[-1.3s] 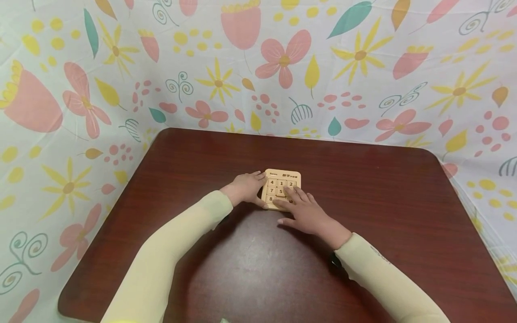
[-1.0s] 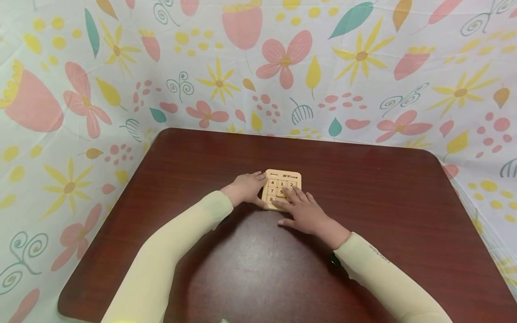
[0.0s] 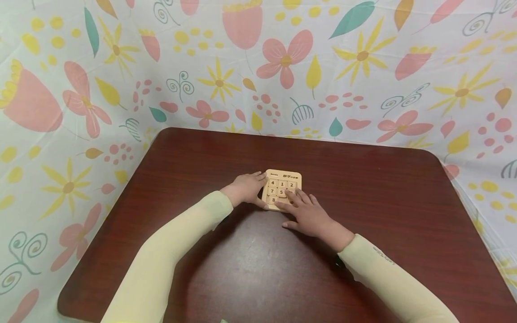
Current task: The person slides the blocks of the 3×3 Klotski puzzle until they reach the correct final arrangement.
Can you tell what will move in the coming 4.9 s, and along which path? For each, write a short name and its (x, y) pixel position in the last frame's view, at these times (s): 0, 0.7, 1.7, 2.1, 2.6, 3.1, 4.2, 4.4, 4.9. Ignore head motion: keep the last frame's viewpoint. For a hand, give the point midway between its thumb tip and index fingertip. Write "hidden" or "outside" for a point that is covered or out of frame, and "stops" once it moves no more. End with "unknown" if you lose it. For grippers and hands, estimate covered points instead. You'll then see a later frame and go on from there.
right hand: (288, 213) (295, 214) (296, 214) (295, 213) (290, 208) (285, 203) (283, 204) stops

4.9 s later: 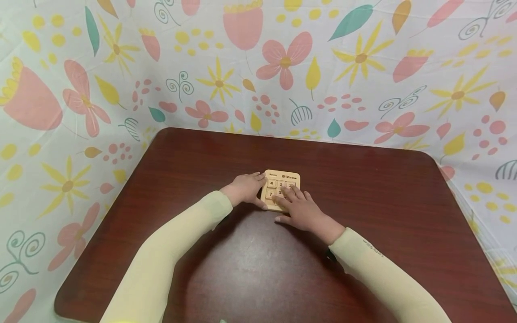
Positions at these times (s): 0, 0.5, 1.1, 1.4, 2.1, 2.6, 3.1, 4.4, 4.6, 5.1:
right hand: (283, 207) (282, 210) (283, 213) (283, 213) (283, 213) (281, 205) (283, 193) (283, 194) stops

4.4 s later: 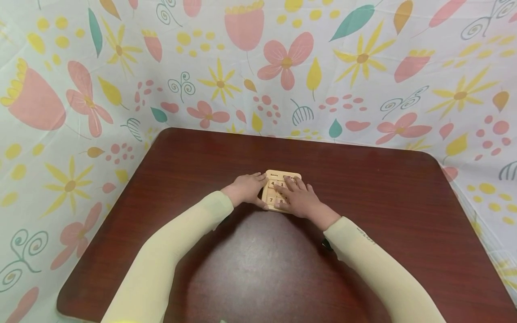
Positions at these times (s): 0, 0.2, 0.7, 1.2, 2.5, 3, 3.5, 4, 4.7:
right hand: (284, 195) (283, 195) (282, 198) (282, 202) (289, 199) (294, 194) (294, 194) (292, 194) (288, 194)

